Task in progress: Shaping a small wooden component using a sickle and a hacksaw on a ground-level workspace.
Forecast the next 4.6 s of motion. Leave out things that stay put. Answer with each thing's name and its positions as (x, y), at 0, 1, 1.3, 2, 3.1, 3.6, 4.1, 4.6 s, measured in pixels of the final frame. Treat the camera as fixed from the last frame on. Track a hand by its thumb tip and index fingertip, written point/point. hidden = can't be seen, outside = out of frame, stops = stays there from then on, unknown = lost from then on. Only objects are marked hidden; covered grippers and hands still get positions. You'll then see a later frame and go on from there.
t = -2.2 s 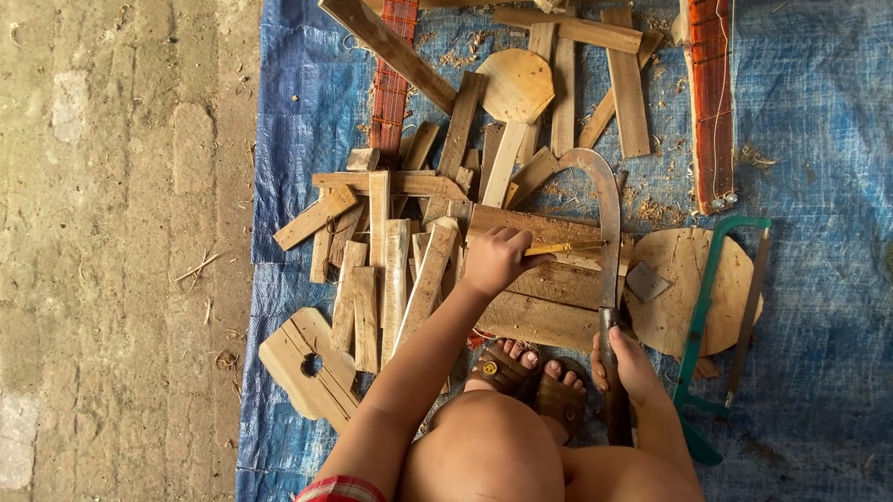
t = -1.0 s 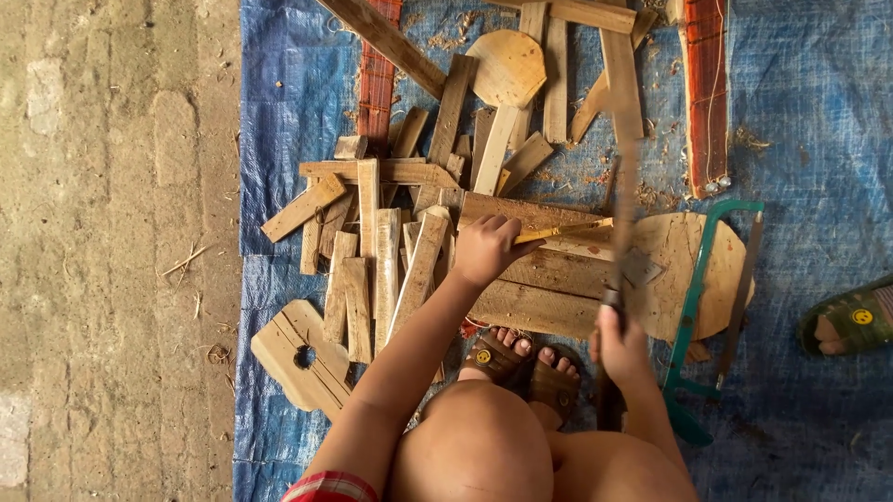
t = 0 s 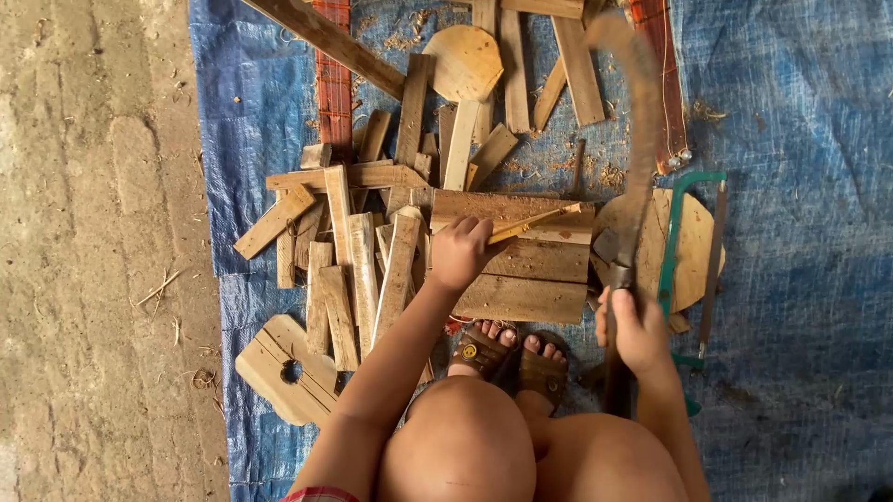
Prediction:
curved sickle with dark handle: (629, 230) (568, 271) (652, 259) (570, 258) (559, 262) (556, 262) (571, 259) (560, 259)
thin yellow wooden disc: (525, 224) (512, 230) (510, 223) (509, 217) (493, 218) (507, 222) stops
left hand: (507, 238)/(481, 240) (505, 238)/(476, 237) (503, 232)/(473, 234) (497, 225)/(471, 208) (493, 217)/(459, 202) (507, 239)/(474, 210) (499, 221)/(483, 205) (499, 225)/(483, 213)
right hand: (621, 285)/(599, 303) (569, 306)/(562, 328) (627, 311)/(611, 322) (571, 287)/(562, 321) (564, 292)/(549, 316) (558, 297)/(549, 319) (568, 294)/(558, 316) (562, 295)/(573, 304)

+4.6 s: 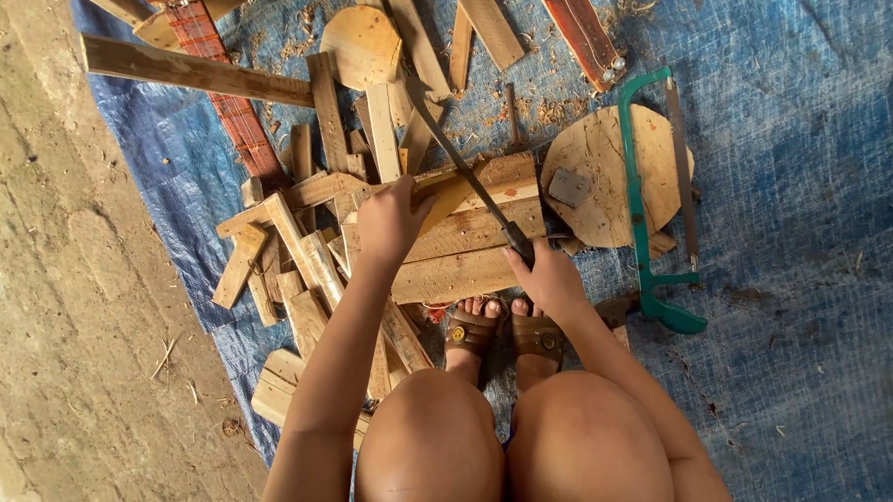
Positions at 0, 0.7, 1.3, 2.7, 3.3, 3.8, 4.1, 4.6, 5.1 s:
curved sickle with dark handle: (501, 216) (499, 217) (501, 222) (524, 220) (604, 171) (514, 214) (526, 199) (515, 234) (514, 234)
thin yellow wooden disc: (441, 195) (438, 192) (441, 193) (464, 186) (478, 184) (460, 193) (463, 185) (452, 185) (442, 192)
left hand: (431, 203)/(410, 196) (436, 205)/(412, 204) (437, 206)/(413, 202) (469, 198)/(444, 197) (473, 201)/(452, 197) (459, 206)/(435, 207) (458, 200)/(434, 204) (446, 194)/(429, 193) (443, 197)/(413, 198)
right hand: (510, 253)/(531, 256) (508, 251)/(513, 272) (508, 253)/(514, 296) (536, 246)/(527, 279) (590, 217)/(575, 241) (527, 238)/(519, 266) (533, 236)/(528, 258) (525, 266)/(527, 296) (529, 262)/(525, 295)

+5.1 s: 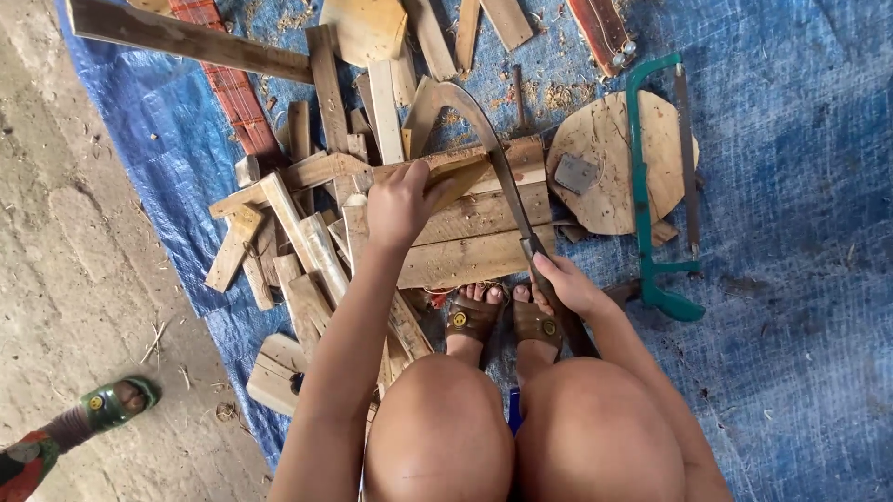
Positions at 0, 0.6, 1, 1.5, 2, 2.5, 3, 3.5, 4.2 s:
curved sickle with dark handle: (523, 223) (525, 217) (552, 183) (516, 207) (518, 212) (526, 207) (534, 204) (534, 202) (569, 178)
thin yellow wooden disc: (452, 179) (453, 172) (461, 163) (455, 175) (453, 178) (466, 170) (477, 161) stops
left hand: (452, 184)/(422, 185) (449, 178)/(421, 179) (453, 174)/(427, 173) (457, 183)/(428, 186) (453, 188)/(424, 189) (464, 185)/(439, 186) (471, 177)/(451, 174) stops
right hand: (538, 252)/(533, 285) (536, 251)/(534, 274) (552, 221)/(548, 257) (519, 241)/(524, 268) (525, 244)/(526, 270) (532, 244)/(533, 265) (542, 242)/(547, 264) (543, 236)/(551, 249) (566, 217)/(562, 248)

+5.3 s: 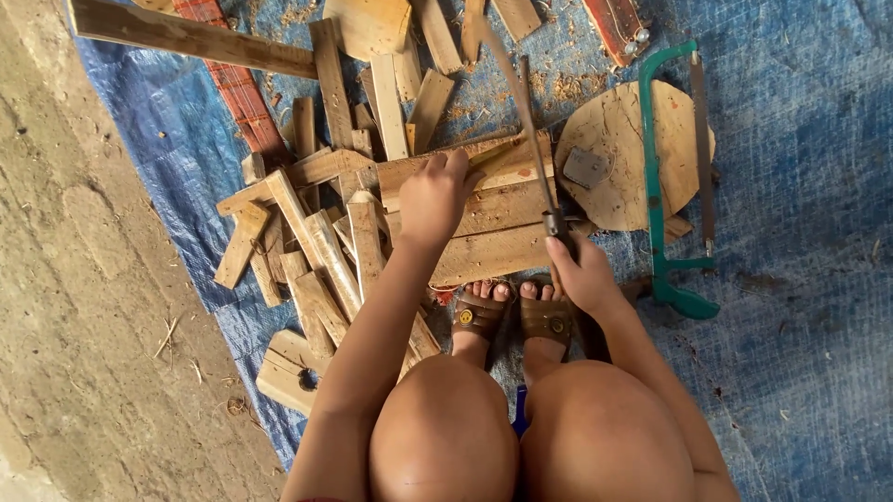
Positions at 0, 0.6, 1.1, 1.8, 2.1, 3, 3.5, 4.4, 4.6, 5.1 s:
curved sickle with dark handle: (547, 198) (537, 210) (542, 218) (551, 239) (576, 229) (602, 227) (596, 227) (554, 226) stops
thin yellow wooden disc: (483, 159) (480, 173) (492, 184) (477, 224) (476, 223) (478, 186) (475, 184) (484, 174) stops
left hand: (480, 178)/(457, 175) (479, 179)/(451, 186) (491, 212)/(467, 199) (492, 285)/(508, 241) (495, 268)/(492, 232) (440, 223)/(432, 197) (447, 214)/(434, 204) (463, 198)/(445, 187) (463, 196)/(447, 183) (470, 194)/(460, 181)
right hand: (552, 236)/(548, 268) (548, 243)/(541, 256) (548, 254)/(538, 270) (559, 271)/(559, 294) (573, 264)/(566, 284) (595, 265)/(586, 280) (594, 267)/(583, 283) (564, 273)/(556, 271) (566, 263)/(557, 263) (566, 265)/(558, 263)

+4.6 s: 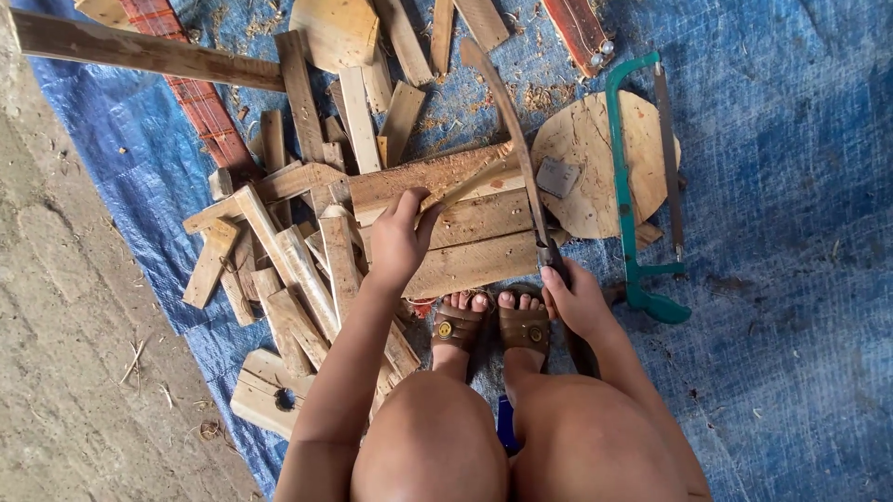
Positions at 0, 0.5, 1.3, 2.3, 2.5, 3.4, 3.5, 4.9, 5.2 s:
curved sickle with dark handle: (540, 229) (537, 229) (647, 193) (619, 180) (522, 218) (531, 221) (535, 228) (621, 199) (535, 226)
left hand: (445, 206)/(429, 193) (453, 204)/(442, 191) (455, 198)/(433, 199) (447, 203)/(428, 207) (432, 203)/(422, 200) (456, 205)/(434, 198) (461, 203)/(435, 196) (462, 204)/(430, 207) (473, 210)/(453, 200)
right hand: (549, 270)/(541, 269) (550, 271)/(542, 269) (636, 243)/(613, 257) (604, 225)/(580, 276) (531, 254)/(533, 283) (542, 258)/(539, 285) (545, 263)/(544, 290) (612, 255)/(594, 275) (554, 264)/(554, 295)

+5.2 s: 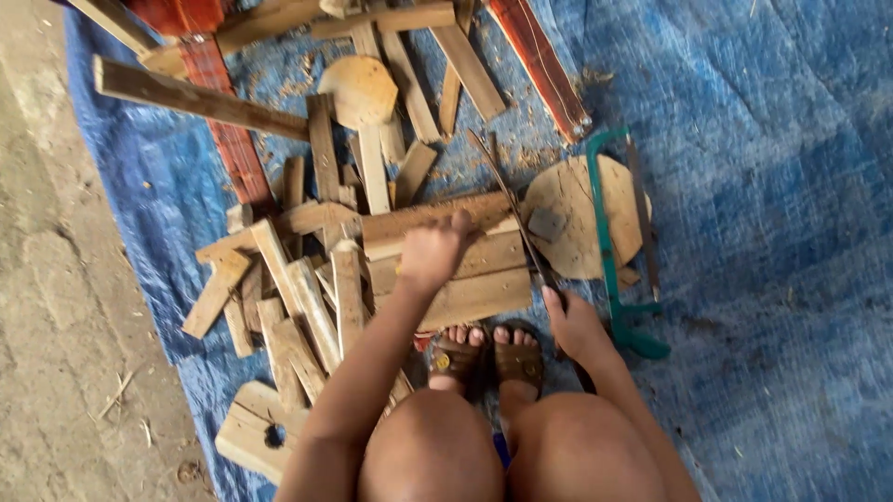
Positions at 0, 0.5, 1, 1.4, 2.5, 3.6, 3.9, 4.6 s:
curved sickle with dark handle: (532, 252) (535, 247) (620, 229) (523, 254) (530, 241) (536, 235) (524, 245) (521, 237)
thin yellow wooden disc: (481, 220) (484, 222) (478, 215) (451, 236) (477, 225) (469, 219) (468, 216) (453, 215)
left hand: (476, 237)/(459, 228) (477, 233)/(455, 229) (475, 224)/(446, 224) (450, 227)/(425, 220) (459, 232)/(451, 221) (463, 237)/(445, 238) (458, 239)/(445, 238) (451, 235)/(432, 236)
right hand: (550, 285)/(550, 316) (552, 283)/(565, 305) (614, 269)/(585, 294) (545, 281)/(552, 297) (545, 269)/(550, 320) (545, 268)/(540, 299) (534, 273)/(529, 298) (543, 267)/(538, 283)

